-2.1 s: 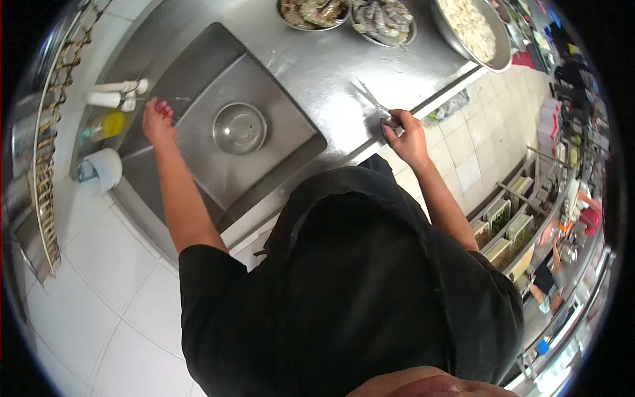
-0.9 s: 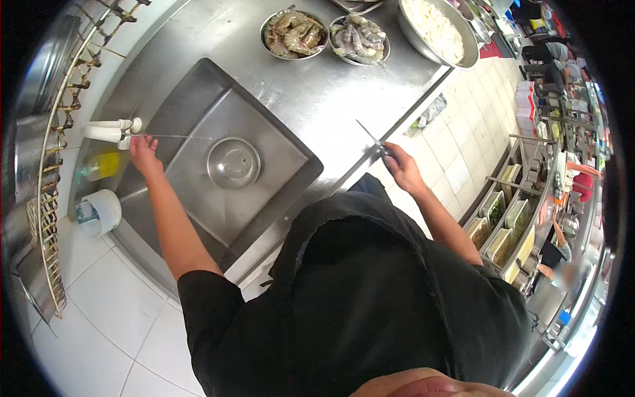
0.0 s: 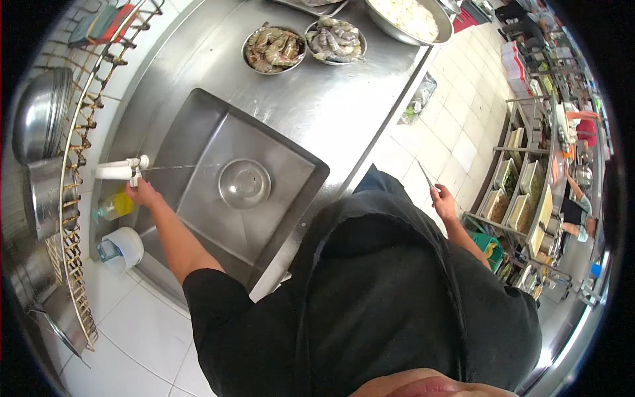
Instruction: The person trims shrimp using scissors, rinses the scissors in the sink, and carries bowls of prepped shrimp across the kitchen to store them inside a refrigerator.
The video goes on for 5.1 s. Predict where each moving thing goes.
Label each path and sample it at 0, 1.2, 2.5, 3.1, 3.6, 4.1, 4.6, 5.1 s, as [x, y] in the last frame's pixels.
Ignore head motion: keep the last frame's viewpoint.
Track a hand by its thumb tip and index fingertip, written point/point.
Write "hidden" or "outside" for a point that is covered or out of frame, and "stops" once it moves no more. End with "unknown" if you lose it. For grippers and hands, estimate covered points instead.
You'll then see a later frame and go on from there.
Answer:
kitchen scissors: [431, 184] [462, 169] [512, 216] [545, 249] [564, 290] [576, 294] hidden hidden
left hand: [139, 177]/[131, 180] [424, 95]/[424, 81] [478, 143]/[475, 138] [479, 135]/[474, 134] [503, 154]/[500, 153] [506, 171]/[502, 168] [496, 153]/[490, 151] [490, 187]/[484, 184]
right hand: [432, 189]/[435, 186] [462, 174]/[459, 175] [512, 220]/[513, 222] [547, 255]/[546, 256] [567, 294]/[565, 297] [577, 296]/[575, 299] [575, 290]/[572, 294] [514, 202]/[514, 198]

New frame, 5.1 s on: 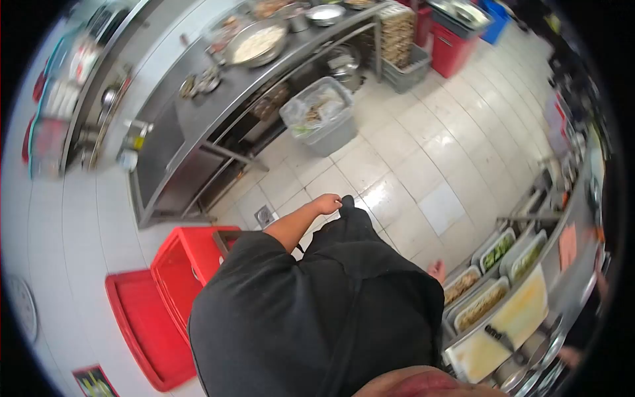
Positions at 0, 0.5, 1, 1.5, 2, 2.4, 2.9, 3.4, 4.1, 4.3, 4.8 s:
steel bowl of gray peeled shrimp: [208, 81] [208, 81] [208, 81] [208, 81] [208, 81] [208, 81] [208, 81] [208, 81] [208, 81] [208, 82] [195, 112]
left hand: [341, 205]/[339, 201] [268, 208]/[269, 211] [252, 214]/[254, 216] [218, 187]/[219, 189] [212, 201]/[216, 202] [186, 200]/[188, 200] [174, 176]/[177, 176] [174, 184]/[177, 184] [168, 145]/[171, 144] [176, 128]/[180, 128] [183, 124]/[184, 125]
right hand: [432, 264]/[440, 260] [387, 163]/[396, 156] [255, 103]/[252, 90] [233, 89]/[223, 82] [194, 129]/[187, 126] [160, 150]/[159, 150] [178, 127]/[177, 119] [170, 146]/[166, 144] [211, 76]/[213, 79] [209, 81]/[211, 82] [198, 104]/[202, 105]

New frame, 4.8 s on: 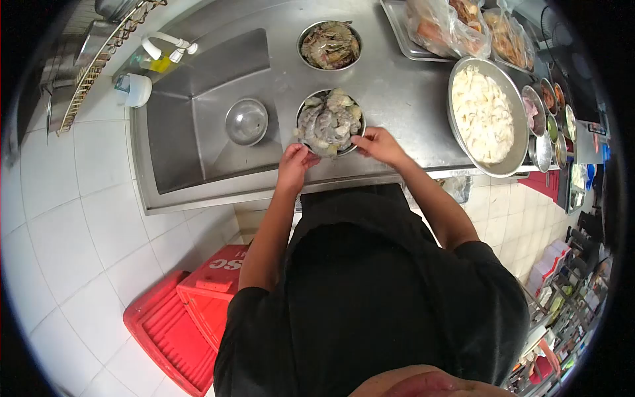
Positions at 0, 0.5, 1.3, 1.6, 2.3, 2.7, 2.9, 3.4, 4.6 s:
steel bowl of gray peeled shrimp: [329, 123] [327, 122] [312, 170] [303, 266] [349, 359] [367, 367] [369, 364] [358, 383] outside
steel bowl of brown shell-on shrimp: [329, 46] [329, 46] [328, 78] [298, 176] [306, 351] [318, 385] [317, 389] [305, 392] outside
left hand: [304, 147]/[306, 146] [317, 149]/[314, 144] [313, 203]/[307, 197] [315, 289]/[307, 285] [366, 358]/[361, 360] [381, 361]/[378, 363] [381, 360]/[380, 361] [369, 379]/[368, 381] outside
right hand: [358, 136]/[362, 141] [343, 62]/[338, 63] [352, 98]/[339, 87] [328, 192]/[312, 184] [318, 351]/[312, 350] [321, 382]/[319, 382] [319, 386]/[319, 386] [312, 392]/[311, 391] outside

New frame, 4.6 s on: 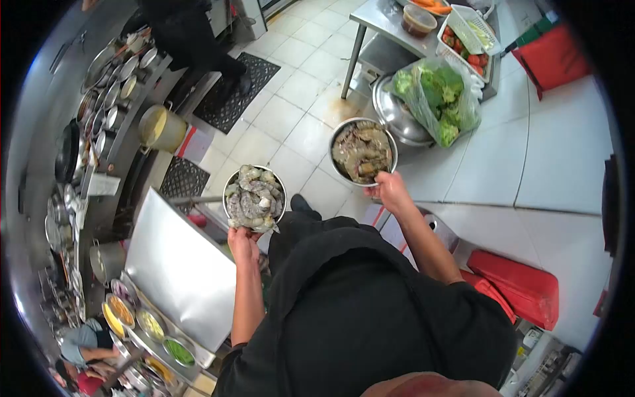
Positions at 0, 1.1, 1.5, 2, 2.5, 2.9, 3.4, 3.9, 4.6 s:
steel bowl of gray peeled shrimp: [254, 198] [251, 13] outside outside outside outside outside outside outside
steel bowl of brown shell-on shrimp: [363, 152] outside outside outside outside outside outside outside outside
left hand: [246, 225]/[242, 216] [241, 18]/[239, 17] outside outside outside outside outside outside outside
right hand: [376, 179]/[368, 168] outside outside outside outside outside outside outside outside

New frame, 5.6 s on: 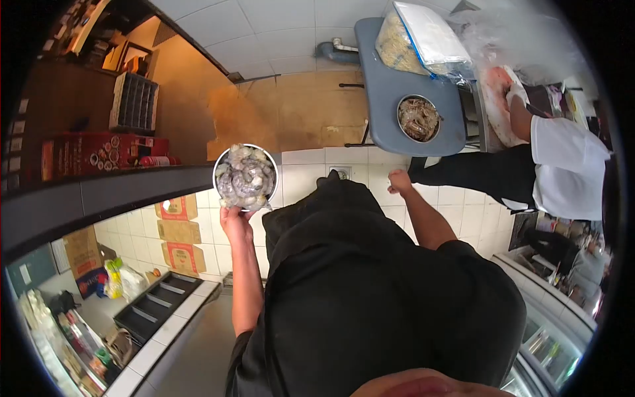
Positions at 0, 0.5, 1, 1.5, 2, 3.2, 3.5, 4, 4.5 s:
steel bowl of gray peeled shrimp: [245, 178] [266, 123] [287, 116] [320, 115] [322, 121] [309, 130] [313, 146] [275, 136] hidden
gray refrigerator door: [363, 372] [363, 372] [363, 372] outside outside [454, 361] stops
left hand: [239, 205]/[234, 197] [240, 138]/[240, 130] [241, 122]/[253, 111] [271, 87]/[292, 84] [286, 87]/[304, 89] [275, 90]/[295, 92] [291, 99]/[306, 106] [301, 56]/[307, 58] [401, 316]/[394, 312]
right hand: [389, 178]/[389, 177] [376, 232]/[378, 228] [303, 301]/[305, 302] outside outside [243, 283]/[250, 291] [232, 175]/[276, 197] [161, 110]/[138, 140] outside

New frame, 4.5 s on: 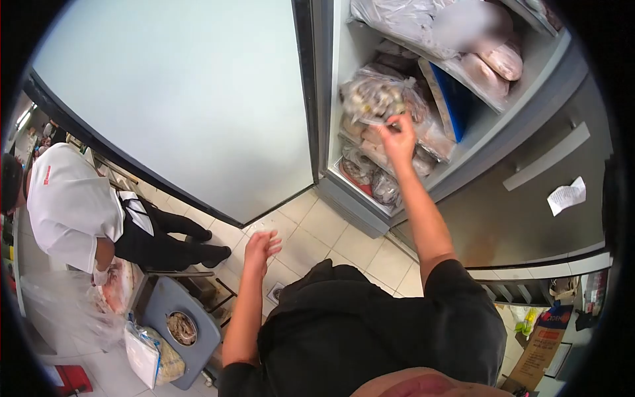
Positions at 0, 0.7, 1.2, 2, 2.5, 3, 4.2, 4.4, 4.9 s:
steel bowl of gray peeled shrimp: [373, 99] [380, 63] hidden hidden [379, 84] stops
steel bowl of brown shell-on shrimp: [182, 328] [182, 328] [182, 328] [182, 328] [177, 332] [176, 330] [286, 204] [306, 185] [316, 169]
flat container with blue lid: [443, 99] [443, 99] [443, 99] [443, 99] [443, 99] [443, 99] [442, 119] [442, 118] [447, 98]
left hand: [267, 234]/[270, 235] [253, 286]/[255, 286] [227, 315]/[228, 313] [186, 352]/[189, 350] [185, 344]/[187, 340] [185, 343]/[186, 339] [273, 216]/[273, 210] [287, 195]/[289, 190] [293, 177]/[297, 174]
right hand: [374, 126]/[390, 124] [377, 78]/[392, 75] [348, 185]/[352, 177] [335, 261]/[338, 253] [333, 272]/[338, 263] [356, 221]/[357, 218] [404, 108]/[418, 98] [407, 110]/[418, 100] [419, 105]/[434, 94]

